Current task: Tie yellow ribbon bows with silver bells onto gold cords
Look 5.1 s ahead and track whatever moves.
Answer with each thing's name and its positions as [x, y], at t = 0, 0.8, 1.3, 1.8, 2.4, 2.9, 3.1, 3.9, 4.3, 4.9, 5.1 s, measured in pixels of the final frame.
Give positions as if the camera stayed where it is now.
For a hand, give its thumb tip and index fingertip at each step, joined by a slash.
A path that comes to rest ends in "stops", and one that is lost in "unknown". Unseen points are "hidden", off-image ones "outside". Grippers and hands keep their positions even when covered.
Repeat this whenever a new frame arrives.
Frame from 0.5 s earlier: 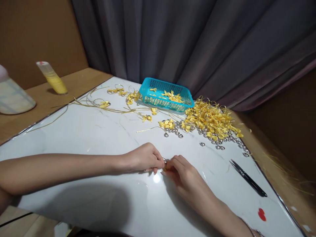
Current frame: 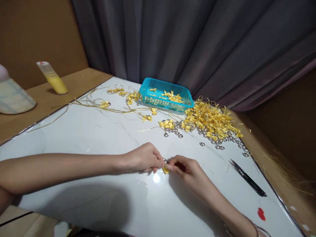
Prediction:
yellow ribbon bow with bell and gold cord: [165, 168] [165, 169] [166, 170] [166, 169] [167, 170] [167, 169] [167, 169] [168, 168] [175, 167] [172, 167] [172, 168]
left hand: [166, 166]/[163, 171] [170, 168]/[165, 172] [165, 169]/[165, 172] [163, 166]/[165, 174] [165, 168]/[166, 172] [166, 168]/[164, 174] [166, 168]/[164, 173] [164, 162]/[165, 167] [164, 172]/[168, 174] [165, 165]/[172, 167] [163, 163]/[172, 168]
right hand: [169, 164]/[170, 171] [168, 164]/[169, 173] [167, 163]/[168, 172] [167, 162]/[169, 172] [168, 161]/[168, 173] [170, 167]/[169, 170] [171, 167]/[170, 169] [172, 163]/[173, 171] [175, 158]/[177, 167] [175, 155]/[177, 163] [176, 155]/[177, 163]

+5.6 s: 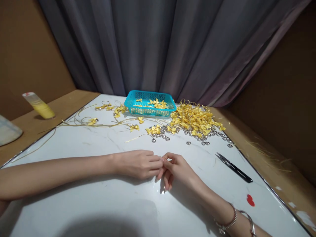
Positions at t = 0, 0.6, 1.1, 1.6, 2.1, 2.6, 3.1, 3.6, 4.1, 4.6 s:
yellow ribbon bow with bell and gold cord: [157, 173] [156, 175] [150, 180] [150, 178] stops
left hand: [157, 171]/[154, 177] [152, 175]/[159, 182] [156, 172]/[151, 176] [155, 167]/[151, 173] [151, 168]/[152, 174] stops
right hand: [157, 156]/[162, 164] [160, 165]/[159, 174] [159, 165]/[160, 177] [158, 174]/[160, 183] [154, 166]/[159, 180] [156, 165]/[159, 183] [161, 172]/[162, 175] [163, 176]/[161, 181] [158, 173]/[159, 179] [159, 173]/[159, 178]

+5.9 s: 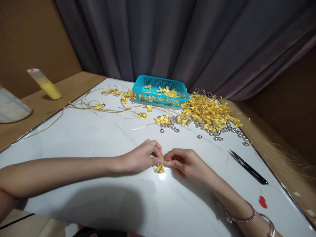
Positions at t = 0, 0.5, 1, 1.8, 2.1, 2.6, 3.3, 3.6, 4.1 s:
left hand: [162, 159]/[159, 165] [162, 159]/[159, 164] [161, 159]/[158, 164] [162, 158]/[159, 165] [161, 161]/[160, 167] [162, 171]/[162, 167] [162, 164]/[164, 168] [162, 162]/[162, 167] [159, 161]/[160, 168]
right hand: [165, 163]/[165, 166] [168, 163]/[165, 165] [169, 164]/[168, 167] [165, 162]/[167, 170] [165, 157]/[168, 170] [166, 157]/[168, 169] [167, 156]/[170, 170] [168, 157]/[168, 168] [168, 166]/[167, 167]

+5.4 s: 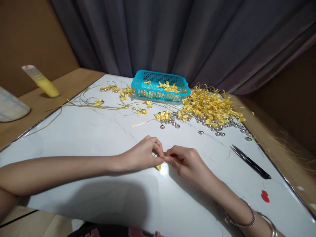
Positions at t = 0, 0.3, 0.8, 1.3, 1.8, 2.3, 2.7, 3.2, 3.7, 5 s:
right hand: [169, 157]/[168, 163] [170, 156]/[167, 163] [172, 158]/[168, 163] [173, 157]/[170, 165] [171, 158]/[167, 164] [168, 160]/[166, 165] [165, 160]/[168, 164] [160, 161]/[169, 164] [170, 168]/[170, 170] [166, 163]/[166, 169]

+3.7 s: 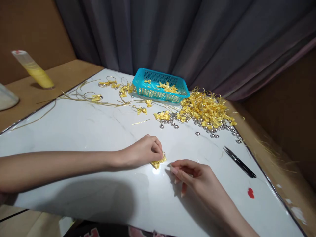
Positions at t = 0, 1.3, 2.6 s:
right hand: [170, 166]/[169, 169] [166, 161]/[165, 168] [169, 165]/[160, 170]

